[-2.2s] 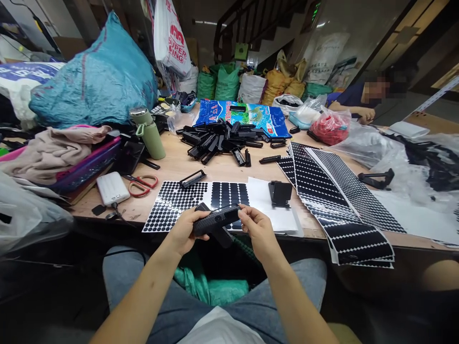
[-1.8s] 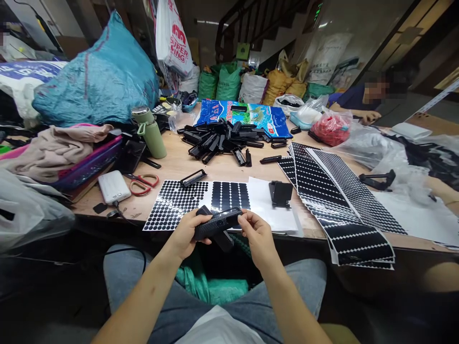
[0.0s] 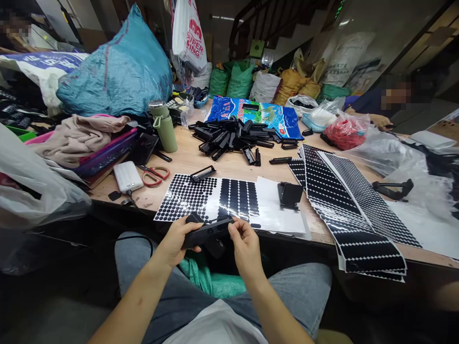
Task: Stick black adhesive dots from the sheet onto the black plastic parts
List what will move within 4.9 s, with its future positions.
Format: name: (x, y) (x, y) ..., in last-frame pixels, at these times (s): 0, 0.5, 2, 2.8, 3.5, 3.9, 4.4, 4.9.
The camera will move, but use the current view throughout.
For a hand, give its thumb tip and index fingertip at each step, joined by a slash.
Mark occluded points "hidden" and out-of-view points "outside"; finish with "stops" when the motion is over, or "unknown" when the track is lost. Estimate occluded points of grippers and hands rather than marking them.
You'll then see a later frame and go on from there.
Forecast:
bunch of black plastic parts: (209, 234) (210, 234) (184, 241) (186, 236) hidden hidden hidden hidden
black plastic part: (203, 174) (203, 174) (203, 174) (203, 174) (203, 174) (203, 169) (209, 174) (221, 211)
left hand: (205, 223)/(201, 224) (208, 222)/(204, 223) (182, 231)/(176, 234) (191, 224)/(186, 225) (224, 232)/(218, 222) (201, 174)/(200, 173) (202, 173)/(202, 176) (214, 205)/(214, 204)
right hand: (232, 225)/(231, 230) (234, 224)/(232, 228) (213, 215)/(213, 216) (203, 227)/(202, 231) (252, 215)/(252, 215) (257, 224)/(259, 224) stops

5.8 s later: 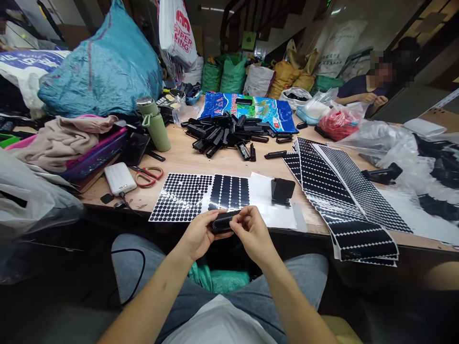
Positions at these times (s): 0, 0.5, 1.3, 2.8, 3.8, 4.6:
black plastic part: (224, 223) (225, 225) (211, 232) (191, 226) hidden hidden
handful of black plastic parts: hidden hidden hidden hidden (212, 151) (220, 172)
left hand: (220, 215)/(226, 211) (221, 217)/(228, 213) (202, 226)/(209, 221) (184, 222)/(190, 218) (207, 156)/(207, 143) (222, 179)/(218, 157)
right hand: (233, 222)/(241, 216) (234, 223)/(241, 219) (217, 222)/(224, 221) (202, 219)/(208, 218) (234, 158)/(240, 146) (226, 159)/(231, 160)

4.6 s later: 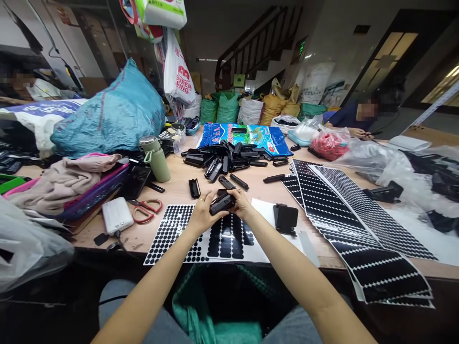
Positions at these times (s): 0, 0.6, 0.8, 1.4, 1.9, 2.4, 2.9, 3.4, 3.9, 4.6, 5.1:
handful of black plastic parts: (222, 204) (194, 217) (193, 226) (203, 242) (219, 245) (221, 245) (221, 247) (224, 255) (224, 258) (224, 257) (226, 261)
left hand: (224, 212)/(219, 190) (189, 216)/(187, 208) (187, 223)/(187, 216) (206, 241)/(205, 230) (217, 244)/(215, 234) (218, 245)/(216, 235) (216, 247)/(215, 236) (217, 255)/(217, 240) (220, 259)/(220, 244) (217, 269)/(219, 249) (217, 271)/(217, 252)
right hand: (227, 190)/(232, 190) (200, 253)/(201, 253) (203, 249)/(202, 248) (216, 234)/(215, 239) (243, 234)/(245, 234) (252, 244)/(253, 242) (253, 242)/(255, 240) (245, 246)/(247, 251) (245, 250)/(247, 256) (253, 248)/(258, 244) (243, 243)/(245, 235)

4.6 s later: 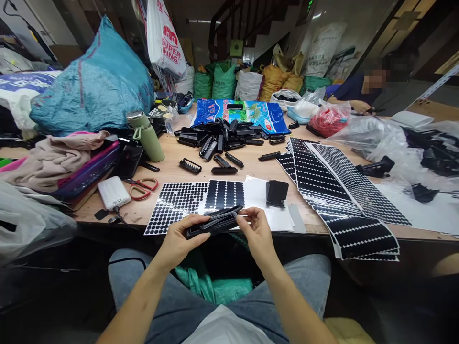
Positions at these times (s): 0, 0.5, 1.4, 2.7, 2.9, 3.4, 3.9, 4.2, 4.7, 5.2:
handful of black plastic parts: (214, 224) (216, 226) (155, 228) (202, 230) (205, 229) (207, 230) (205, 233) (205, 236) (206, 237) (216, 233)
left hand: (208, 233)/(210, 217) (206, 234)/(207, 219) (155, 231)/(143, 218) (200, 234)/(192, 221) (204, 235)/(195, 222) (205, 234)/(196, 221) (212, 237)/(206, 224) stops
right hand: (241, 215)/(247, 212) (232, 210)/(234, 205) (197, 224)/(194, 224) (231, 206)/(236, 206) (242, 209)/(244, 209) (239, 208)/(238, 213) (216, 228)/(217, 236) (217, 230)/(217, 237) (217, 231)/(217, 238) (225, 228)/(231, 217)

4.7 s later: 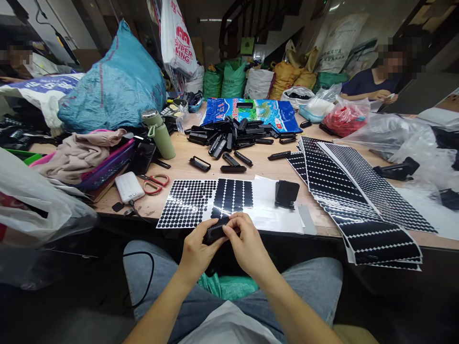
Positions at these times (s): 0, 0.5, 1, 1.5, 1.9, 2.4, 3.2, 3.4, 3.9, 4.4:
handful of black plastic parts: (217, 231) (226, 229) (225, 229) (228, 251) (228, 265) (235, 257) (182, 220) (186, 221) (204, 223) hidden
left hand: (224, 234)/(218, 222) (225, 234)/(215, 221) (221, 231)/(215, 223) (228, 236)/(235, 250) (228, 251)/(234, 259) (224, 241)/(225, 226) (178, 220)/(175, 213) (190, 220)/(185, 212) (201, 225)/(197, 216) (221, 251)/(226, 247)
right hand: (227, 226)/(227, 233) (235, 224)/(241, 213) (237, 231)/(238, 208) (239, 249)/(240, 230) (238, 271)/(237, 259) (236, 247)/(233, 250) (205, 202)/(205, 207) (201, 210)/(201, 214) (233, 200)/(234, 204) (262, 206)/(261, 210)

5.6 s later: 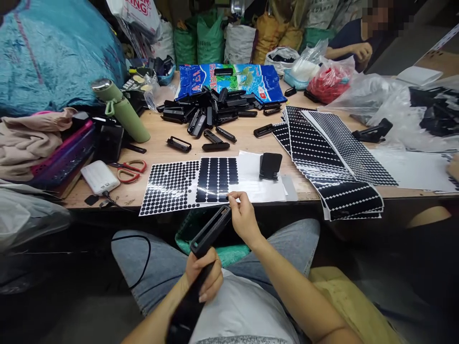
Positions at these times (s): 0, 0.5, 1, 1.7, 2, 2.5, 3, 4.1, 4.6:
handful of black plastic parts: (208, 239) (224, 223) (216, 217) (216, 218) (221, 214) (210, 200) (206, 197) (208, 203) (209, 205)
left hand: (203, 242)/(203, 268) (223, 229)/(221, 212) (223, 225)/(225, 214) (224, 225)/(225, 216) (215, 219)/(214, 205) (207, 197)/(205, 193) (207, 190)/(205, 189) (207, 196)/(208, 196) (209, 198)/(209, 198)
right hand: (232, 199)/(230, 199) (251, 198)/(249, 199) (232, 210)/(230, 215) (230, 212)/(230, 214) (227, 209)/(231, 203) (234, 183)/(235, 182) (236, 180)/(235, 181) (225, 197)/(230, 202) (227, 199)/(229, 203)

